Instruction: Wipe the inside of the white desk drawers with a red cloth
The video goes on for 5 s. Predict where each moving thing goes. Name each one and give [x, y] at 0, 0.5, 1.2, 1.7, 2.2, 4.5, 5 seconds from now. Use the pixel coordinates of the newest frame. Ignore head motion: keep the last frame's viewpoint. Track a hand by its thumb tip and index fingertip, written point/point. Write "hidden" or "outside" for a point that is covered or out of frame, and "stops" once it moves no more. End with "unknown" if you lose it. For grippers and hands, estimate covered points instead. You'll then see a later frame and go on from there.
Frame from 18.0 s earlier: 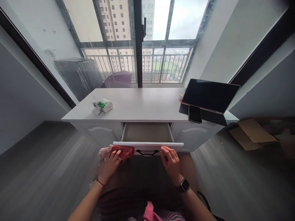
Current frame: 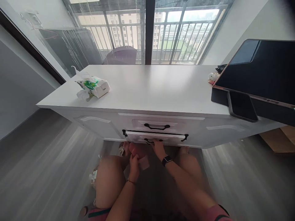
red cloth: [140, 155] [142, 156] [147, 207] outside outside hidden hidden
white drawer with black handle: [158, 123] [158, 123] [158, 123] [158, 123] [158, 123] [154, 127] [152, 144]
right hand: [152, 143]/[150, 142] [149, 140]/[148, 138] outside/[154, 208] outside outside [157, 142]/[154, 132] [157, 162]/[155, 153]

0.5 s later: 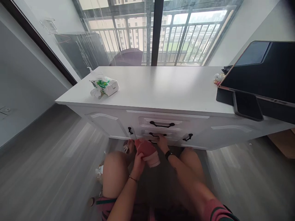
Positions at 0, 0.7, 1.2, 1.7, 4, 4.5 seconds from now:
red cloth: [147, 152] [154, 192] outside outside hidden hidden
white drawer with black handle: [163, 121] [163, 121] [163, 121] [163, 121] [159, 125] [157, 141]
left hand: [144, 155]/[143, 153] [149, 204]/[145, 179] outside/[144, 220] [139, 208]/[144, 201] unknown
right hand: [154, 138]/[153, 136] [161, 211]/[159, 195] outside outside [162, 138]/[159, 129] [162, 157]/[160, 149]

